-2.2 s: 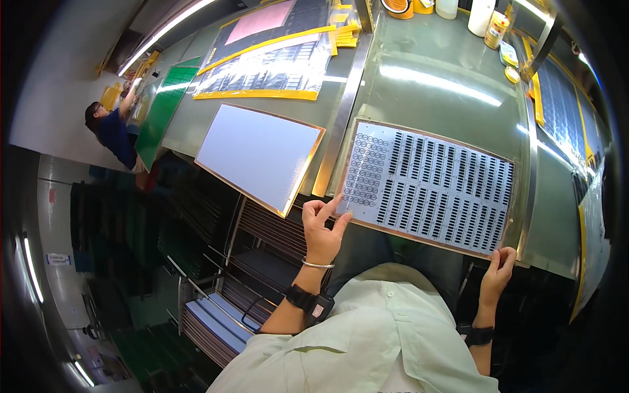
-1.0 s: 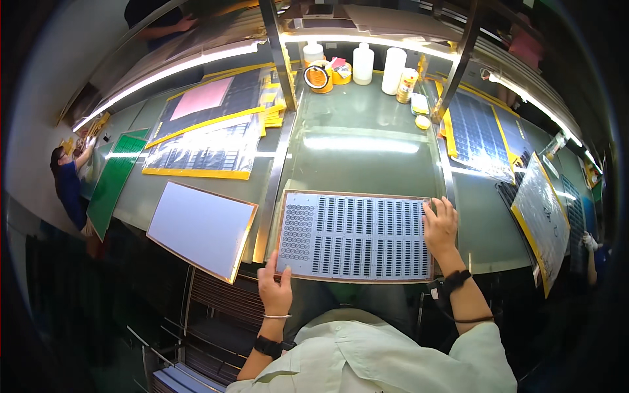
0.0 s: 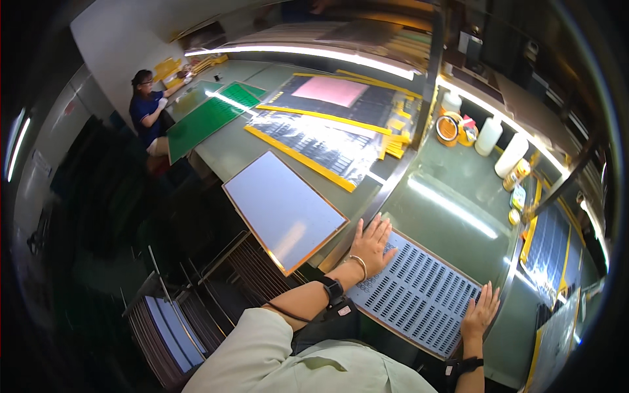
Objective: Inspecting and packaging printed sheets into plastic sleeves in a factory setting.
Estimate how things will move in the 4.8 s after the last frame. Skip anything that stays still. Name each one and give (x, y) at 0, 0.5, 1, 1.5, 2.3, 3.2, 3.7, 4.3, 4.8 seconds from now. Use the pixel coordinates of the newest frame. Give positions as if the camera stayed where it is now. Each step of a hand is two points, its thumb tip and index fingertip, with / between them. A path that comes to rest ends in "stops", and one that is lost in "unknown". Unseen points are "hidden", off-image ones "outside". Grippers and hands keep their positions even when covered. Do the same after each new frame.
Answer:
copper-edged pale blue panel: (417, 293) (417, 293) (417, 293) (409, 277) (411, 262) (418, 266) stops
copper-edged pale blue panel: (284, 210) (284, 210) (284, 210) (283, 207) (273, 199) (253, 235) (254, 236) (191, 287) (215, 297)
clear film with black printed pattern: hidden hidden hidden hidden hidden (265, 228) (263, 224) (303, 76) (417, 225)
left hand: (394, 249)/(387, 224) (383, 248)/(377, 221) (324, 282)/(311, 266) (270, 228)/(295, 230) (265, 233)/(274, 231) (242, 260)/(265, 243) (246, 255)/(269, 242) (206, 298)/(206, 296) (238, 311)/(240, 316)
right hand: (474, 302)/(486, 287) (406, 334)/(407, 318) (417, 340)/(415, 331) (442, 317)/(442, 305) (411, 258)/(416, 239) (283, 300)/(275, 289) (291, 267)/(293, 266) (395, 62)/(389, 56) (505, 258)/(511, 243)

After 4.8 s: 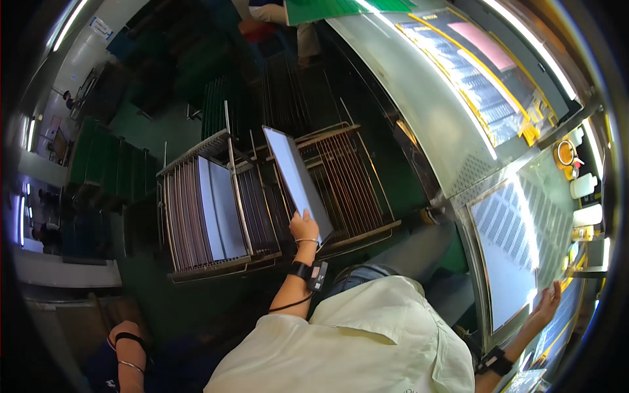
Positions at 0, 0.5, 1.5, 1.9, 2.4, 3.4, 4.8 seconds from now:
copper-edged pale blue panel: (297, 184) (312, 187) (325, 181) hidden hidden hidden hidden
clear film with black printed pattern: (511, 216) (491, 264) (492, 263) (478, 263) (502, 259) stops
left hand: (308, 208)/(305, 214) (319, 214)/(316, 218) (330, 208)/(324, 209) (417, 225)/(410, 227) (461, 205)/(459, 206) (458, 206)/(455, 201) (453, 211)/(465, 211)
right hand: (551, 294)/(558, 285) (508, 325)/(512, 318) (506, 328)/(511, 322) (485, 345)/(491, 338) (484, 334)/(483, 338) (479, 337)/(480, 343) (519, 301)/(529, 296)

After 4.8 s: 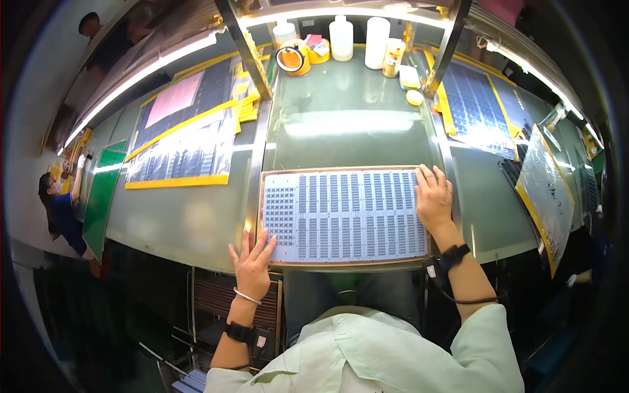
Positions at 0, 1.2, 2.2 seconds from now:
copper-edged pale blue panel: (344, 216) (366, 239) hidden
clear film with black printed pattern: (344, 217) (366, 237) hidden
left hand: (266, 256)/(273, 241) (313, 208)/(284, 185) (254, 227)/(231, 217)
right hand: (419, 189)/(420, 171) (443, 284)/(444, 279) outside

